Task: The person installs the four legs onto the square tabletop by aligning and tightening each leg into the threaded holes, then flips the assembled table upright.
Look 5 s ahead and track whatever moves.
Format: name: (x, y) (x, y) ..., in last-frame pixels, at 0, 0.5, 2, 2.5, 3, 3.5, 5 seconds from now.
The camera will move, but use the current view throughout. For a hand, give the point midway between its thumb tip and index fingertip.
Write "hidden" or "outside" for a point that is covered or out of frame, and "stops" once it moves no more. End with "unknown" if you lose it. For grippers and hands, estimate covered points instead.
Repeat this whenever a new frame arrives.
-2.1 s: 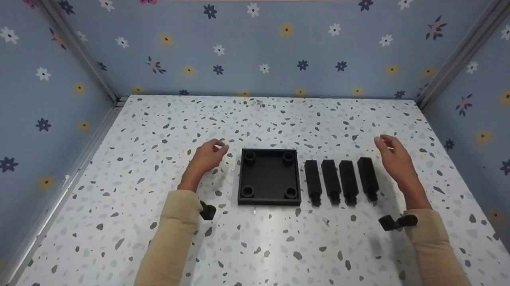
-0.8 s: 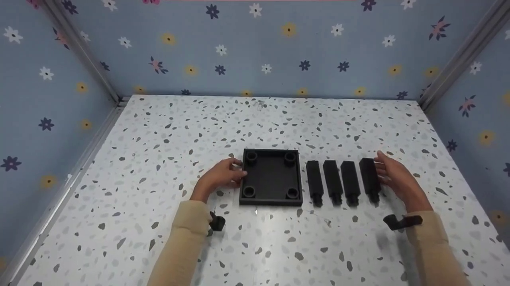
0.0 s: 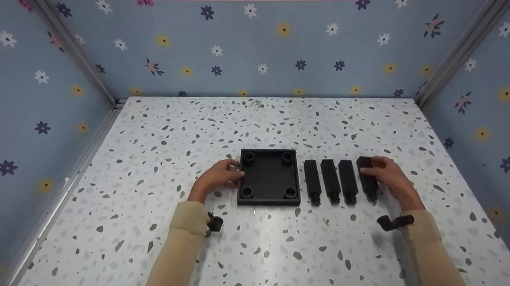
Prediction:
black square table leg: (367, 177) (368, 177) (365, 167) (355, 160) (339, 151) (321, 146) (285, 142)
right hand: (360, 158) (361, 157) (362, 148) (351, 140) (338, 132) (321, 127) (284, 126)

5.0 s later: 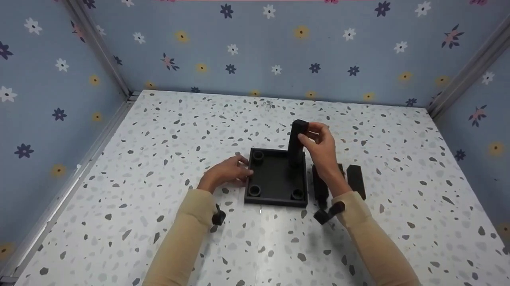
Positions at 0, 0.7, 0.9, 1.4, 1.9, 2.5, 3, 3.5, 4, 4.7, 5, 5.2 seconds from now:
black square table leg: (296, 143) (281, 141) (279, 141) (272, 140) (265, 141) (262, 141) (260, 142) (258, 145) stops
right hand: (297, 127) (282, 126) (280, 127) (273, 125) (265, 126) (262, 125) (260, 127) (258, 131) (261, 124) (251, 120) stops

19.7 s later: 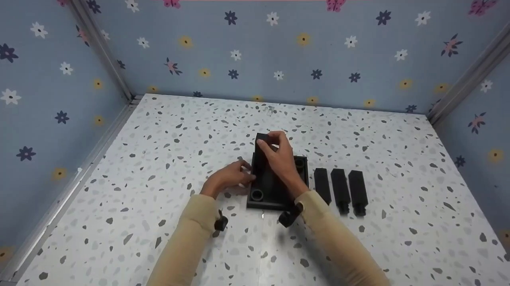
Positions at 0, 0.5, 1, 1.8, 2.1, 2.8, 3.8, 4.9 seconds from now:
right hand: (258, 134) (260, 133) (277, 133) (298, 139) (305, 142) (322, 145) (348, 150) (359, 155)

